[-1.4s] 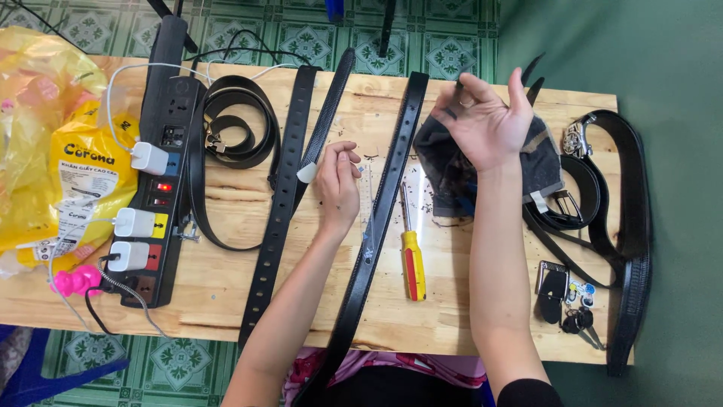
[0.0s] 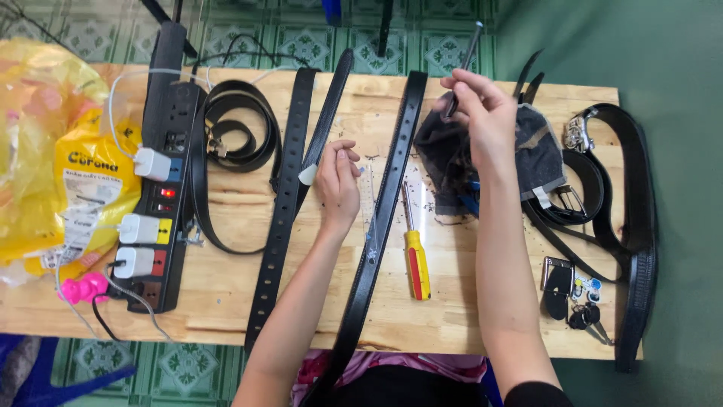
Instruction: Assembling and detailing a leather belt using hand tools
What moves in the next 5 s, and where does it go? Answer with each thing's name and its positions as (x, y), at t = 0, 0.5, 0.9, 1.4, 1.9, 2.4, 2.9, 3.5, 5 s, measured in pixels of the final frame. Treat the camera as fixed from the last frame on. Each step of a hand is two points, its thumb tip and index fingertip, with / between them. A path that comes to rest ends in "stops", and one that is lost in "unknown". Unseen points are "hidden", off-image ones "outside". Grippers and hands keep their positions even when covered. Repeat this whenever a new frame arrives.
black pen: (463, 70) (482, 163) (465, 159) (426, 207) (402, 204) (470, 161) (473, 174) (450, 184) (498, 159)
left hand: (337, 153)/(353, 148) (341, 155)/(357, 150) (345, 154)/(361, 150) (394, 196)/(398, 179) (376, 170)/(372, 153) (371, 159)/(381, 149) (369, 162)/(382, 155) (431, 210)/(434, 192) (344, 158)/(365, 153)
right hand: (461, 85)/(457, 70) (535, 164)/(478, 152) (521, 169)/(462, 164) (405, 211)/(404, 199) (411, 216)/(399, 201) (480, 181)/(444, 171) (529, 171)/(472, 153) (444, 191)/(439, 180) (537, 170)/(479, 166)

